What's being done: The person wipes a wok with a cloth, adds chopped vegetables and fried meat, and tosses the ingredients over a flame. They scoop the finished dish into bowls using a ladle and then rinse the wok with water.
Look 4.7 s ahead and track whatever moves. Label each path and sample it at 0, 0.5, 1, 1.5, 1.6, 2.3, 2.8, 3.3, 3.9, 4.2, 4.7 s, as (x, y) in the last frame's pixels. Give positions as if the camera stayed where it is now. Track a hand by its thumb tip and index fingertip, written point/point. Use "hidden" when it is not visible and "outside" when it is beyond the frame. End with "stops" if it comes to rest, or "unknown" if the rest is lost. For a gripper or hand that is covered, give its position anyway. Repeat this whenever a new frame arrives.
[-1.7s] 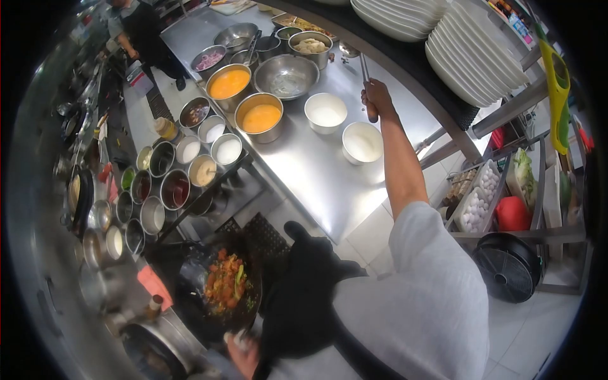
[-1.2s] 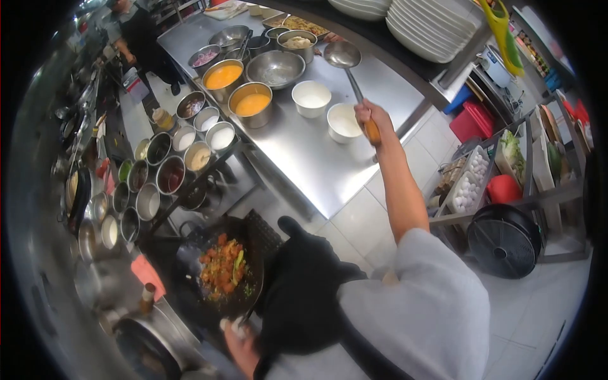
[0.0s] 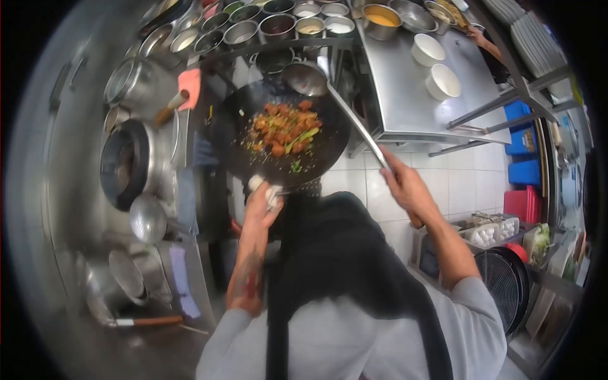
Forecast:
black wok: (281, 133) (279, 136) (258, 111) (258, 130) (267, 152) (276, 164) (303, 136) (303, 145) (288, 157) (291, 160) (295, 151)
steel ladle with wooden handle: (351, 122) (352, 164) (373, 126) (312, 143) (311, 156) (328, 169) (472, 123) (433, 129) (369, 158) (338, 195) (387, 181)
white cloth: (266, 190) (292, 186) (267, 164) (262, 192) (258, 199) (260, 213) (267, 207) (276, 202) (275, 213) (279, 203) (272, 202)
left hand: (266, 182)/(270, 185) (286, 172)/(294, 174) (264, 156)/(271, 158) (264, 186)/(264, 187) (260, 191)/(263, 193) (261, 206)/(264, 209) (270, 198)/(276, 201) (275, 192)/(282, 197) (279, 206)/(282, 208) (281, 196)/(285, 200) (275, 194)/(279, 198)
right hand: (387, 173)/(384, 151) (391, 221)/(390, 196) (404, 173)/(401, 146) (343, 160)/(337, 146) (340, 169)/(332, 159) (362, 186)/(351, 180) (462, 155)/(470, 141) (436, 185)/(441, 165) (388, 190)/(389, 171) (361, 215)/(355, 206) (422, 209)/(411, 199)

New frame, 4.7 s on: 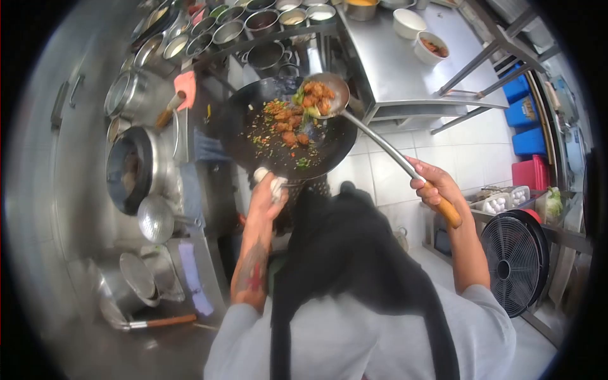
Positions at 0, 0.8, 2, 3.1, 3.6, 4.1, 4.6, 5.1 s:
black wok: (288, 129) (296, 94) (284, 134) (284, 135) (286, 147) (290, 123) (288, 126) (279, 119)
steel ladle with wooden handle: (380, 142) (387, 104) (328, 147) (321, 106) (336, 145) (400, 86) (467, 66) (362, 116)
white cloth: (271, 181) (282, 153) (269, 178) (259, 189) (263, 194) (256, 184) (255, 189) (271, 170)
left hand: (273, 173)/(277, 177) (283, 147)/(294, 153) (270, 170)/(274, 174) (259, 178)/(262, 185) (266, 184)/(266, 190) (255, 174)/(261, 179) (256, 179)/(261, 185) (268, 156)/(276, 160)
right hand: (420, 165)/(408, 159) (419, 160)/(418, 137) (353, 169)/(350, 155) (365, 122)/(353, 110) (366, 160)/(357, 155) (431, 119)/(418, 110) (470, 92)/(470, 84) (395, 177)/(395, 153)

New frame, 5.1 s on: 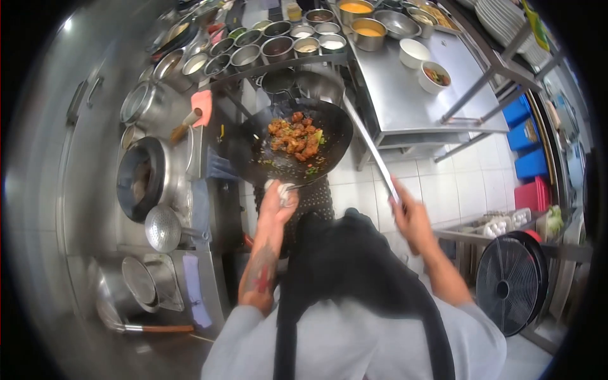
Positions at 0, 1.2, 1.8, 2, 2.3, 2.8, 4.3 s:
black wok: (291, 142) (292, 148) (348, 75) (346, 75) (317, 101) (286, 144) (303, 129)
steel ladle with wooden handle: (366, 142) (329, 149) (441, 57) (436, 68) (432, 64) (351, 144) (381, 130)
white cloth: (280, 190) (277, 197) (316, 128) (316, 132) (293, 157) (271, 193) (276, 180)
left hand: (278, 177)/(286, 181) (279, 186)/(282, 192) (317, 121)/(324, 126) (315, 123)/(323, 129) (295, 149)/(302, 155) (276, 188)/(278, 193) (277, 171)/(282, 177)
right hand: (395, 199)/(395, 177) (351, 161)/(346, 158) (450, 84)/(450, 78) (444, 104)/(446, 88) (434, 106)/(440, 89) (370, 179)/(369, 162) (405, 163)/(405, 142)

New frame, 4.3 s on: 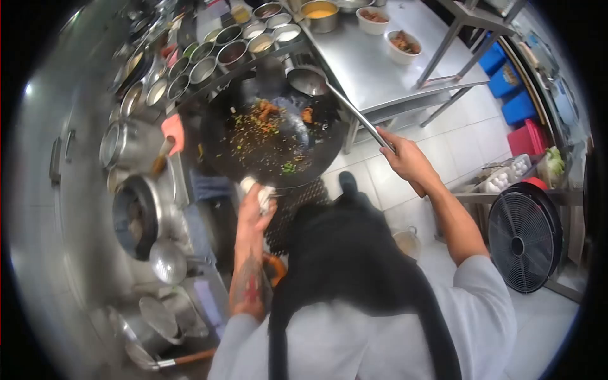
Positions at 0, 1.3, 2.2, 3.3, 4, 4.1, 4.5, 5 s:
black wok: (273, 133) (260, 146) (265, 84) outside outside outside outside outside
steel ladle with wooden handle: (353, 114) (335, 113) (422, 70) (348, 3) (318, 1) (338, 7) outside outside
white cloth: (258, 192) (252, 199) (246, 149) (276, 1) outside outside outside outside
left hand: (257, 183)/(263, 188) (251, 191)/(256, 196) (245, 140)/(254, 144) outside/(283, 1) outside outside outside outside
right hand: (386, 143)/(382, 121) (365, 136)/(362, 122) (429, 109)/(432, 92) (369, 28)/(365, 17) (336, 25)/(337, 13) (354, 31)/(354, 18) (376, 22)/(373, 11) (393, 16)/(391, 7)

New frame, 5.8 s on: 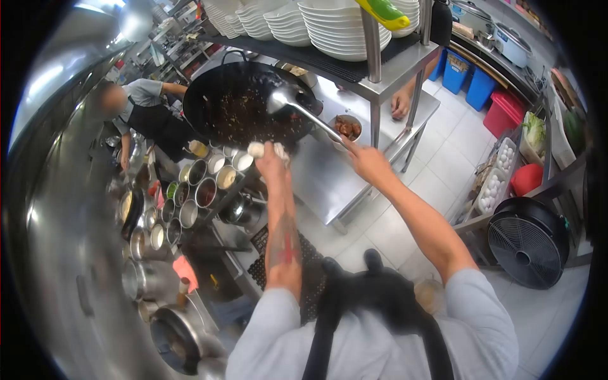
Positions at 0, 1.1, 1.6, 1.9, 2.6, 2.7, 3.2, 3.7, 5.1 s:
black wok: (250, 104) (165, 317) (167, 331) (167, 330) (167, 330) (167, 330) (167, 330) (167, 330) (156, 338)
steel ladle with wooden handle: (313, 119) (158, 262) (129, 290) (129, 284) (129, 272) (126, 276) (130, 297) (135, 292) (152, 309)
white cloth: (268, 151) (181, 334) (172, 330) (170, 329) (190, 350) (189, 351) (189, 341) (172, 326) (163, 368)
left hand: (268, 142)/(271, 143) (173, 331)/(178, 330) (169, 331)/(168, 328) (166, 333)/(168, 327) (186, 350)/(189, 348) (185, 350)/(187, 347) (185, 342)/(187, 334) (167, 328)/(170, 321) (165, 366)/(161, 367)
right hand: (353, 153)/(344, 137) (187, 286)/(188, 279) (139, 286)/(138, 283) (137, 288)/(137, 290) (132, 267)/(134, 268) (128, 271)/(130, 274) (128, 281)/(132, 284) (147, 276)/(145, 274) (165, 294)/(164, 291)

